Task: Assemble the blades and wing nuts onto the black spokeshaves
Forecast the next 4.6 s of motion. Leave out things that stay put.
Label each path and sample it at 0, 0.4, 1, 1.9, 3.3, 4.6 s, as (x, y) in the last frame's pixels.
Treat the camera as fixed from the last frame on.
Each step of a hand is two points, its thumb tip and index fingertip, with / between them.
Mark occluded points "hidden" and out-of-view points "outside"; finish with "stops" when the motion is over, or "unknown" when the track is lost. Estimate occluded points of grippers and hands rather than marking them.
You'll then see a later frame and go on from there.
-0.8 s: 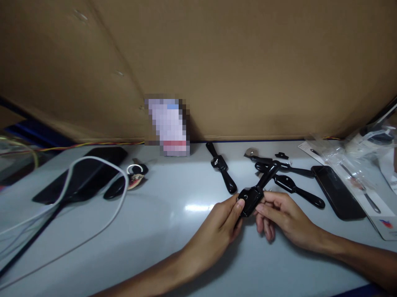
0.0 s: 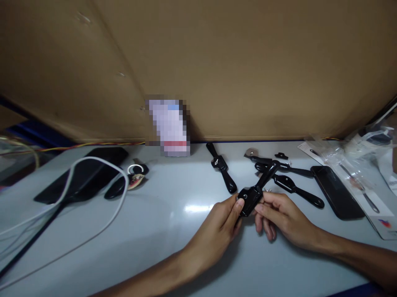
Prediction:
black spokeshave: (251, 200) (244, 193) (250, 198) (251, 199) (254, 215) (259, 231)
silver wing nut: hidden (268, 191) (269, 194) (271, 199) hidden hidden
left hand: (251, 196)/(245, 220) (247, 191)/(237, 212) (252, 195)/(239, 216) (251, 197)/(239, 218) (259, 207)/(252, 222) (257, 227)/(263, 235)
right hand: (252, 205)/(257, 218) (281, 165)/(288, 182) (270, 194)/(266, 196) (278, 202)/(279, 206) (267, 212)/(248, 206) (271, 212)/(249, 224)

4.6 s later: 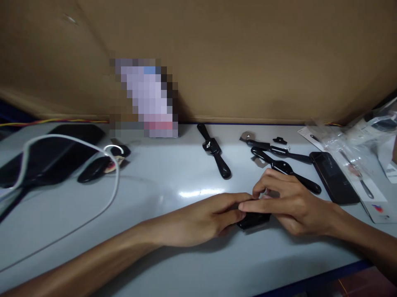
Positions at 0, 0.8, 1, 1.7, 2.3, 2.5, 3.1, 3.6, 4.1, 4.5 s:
black spokeshave: (254, 217) (252, 208) (252, 210) (251, 211) (251, 212) (252, 209) (253, 209) (254, 209) (253, 213) (252, 214)
left hand: (252, 213)/(258, 220) (256, 208)/(261, 206) (257, 210)/(263, 209) (255, 209)/(261, 211) (253, 207)/(259, 214) (251, 206)/(259, 209) (254, 207)/(258, 214) (255, 208)/(261, 212) (252, 209)/(256, 219) (254, 209)/(267, 209)
right hand: (268, 198)/(243, 210) (267, 199)/(255, 214) (268, 200)/(252, 214) (267, 200)/(249, 213) (265, 201)/(246, 211) (270, 195)/(251, 205) (272, 187)/(252, 188) (274, 190)/(254, 197) (274, 200)/(242, 205) (273, 202)/(246, 209)

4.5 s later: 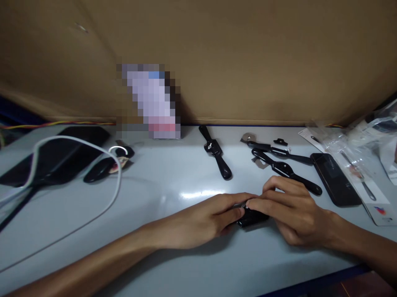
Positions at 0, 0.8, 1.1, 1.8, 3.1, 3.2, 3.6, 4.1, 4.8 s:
silver wing nut: (247, 205) hidden hidden (251, 207) (254, 215) (254, 215) (254, 214) (253, 209) (253, 210)
left hand: (254, 209)/(267, 210) (254, 211)/(266, 212) (253, 211)/(264, 220) (252, 213)/(261, 220) (249, 220)/(251, 229) (250, 220)/(250, 229) (251, 219)/(254, 228) (253, 213)/(262, 218) (253, 211)/(268, 217)
right hand: (273, 203)/(246, 210) (270, 207)/(247, 219) (269, 205)/(249, 215) (274, 213)/(243, 220) (275, 208)/(243, 203) (275, 209)/(243, 205) (280, 207)/(249, 202) (279, 195)/(258, 201) (277, 195)/(259, 204)

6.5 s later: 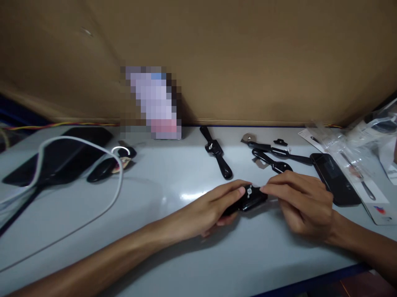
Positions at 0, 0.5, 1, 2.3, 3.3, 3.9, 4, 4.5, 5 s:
silver wing nut: (249, 191) (250, 198) stops
left hand: (249, 187)/(251, 198) (257, 208)/(241, 218) (256, 205)/(247, 220) (255, 205)/(244, 221) (253, 205)/(244, 221) (251, 196)/(241, 216) (251, 195)/(240, 217) (249, 196)/(238, 218) (254, 195)/(237, 216)
right hand: (280, 188)/(261, 196) (259, 190)/(254, 192) (259, 211)/(247, 195) (257, 213)/(249, 198) (257, 213)/(250, 198) (264, 190)/(249, 184) stops

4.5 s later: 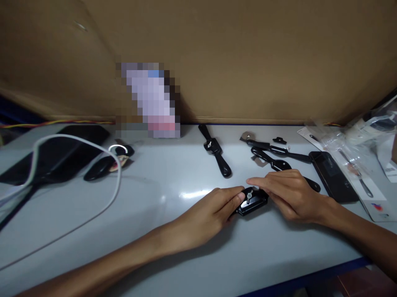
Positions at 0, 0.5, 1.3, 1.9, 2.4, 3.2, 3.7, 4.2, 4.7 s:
left hand: (248, 194)/(238, 216) (253, 193)/(236, 213) (249, 188)/(228, 209) (249, 191)/(228, 210) (250, 198)/(233, 214) (257, 215)/(238, 216) (257, 214)/(235, 216) (258, 215)/(233, 216) (259, 212)/(241, 216)
right hand: (267, 188)/(248, 185) (265, 189)/(249, 185) (256, 203)/(246, 184) (258, 186)/(246, 182) (257, 189)/(249, 185) (262, 216)/(274, 227) (263, 213)/(274, 226) (263, 218)/(269, 236) (267, 204)/(268, 206)

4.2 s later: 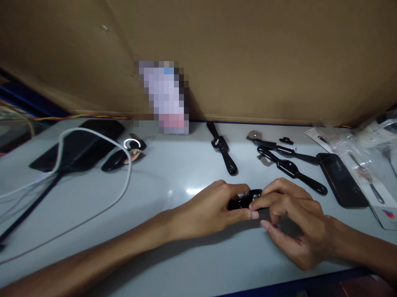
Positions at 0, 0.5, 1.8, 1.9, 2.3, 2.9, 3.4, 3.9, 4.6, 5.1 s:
black spokeshave: (251, 200) (258, 200) (247, 164) stops
silver wing nut: (255, 197) (255, 196) (250, 160) stops
left hand: (263, 214)/(238, 214) (265, 211)/(246, 214) (244, 212)/(241, 211) (246, 213)/(241, 211) (257, 217)/(238, 213) (259, 268)/(228, 237) (259, 266)/(230, 237) (259, 268)/(232, 240) (261, 265)/(232, 240) (255, 223)/(232, 222)
right hand: (269, 217)/(275, 235) (272, 204)/(273, 206) (263, 184)/(258, 187) (263, 195)/(257, 203) (260, 206)/(253, 213) (255, 235)/(247, 248) (255, 236)/(248, 246) (256, 234)/(250, 250) (257, 232)/(252, 250) (257, 212)/(250, 220)

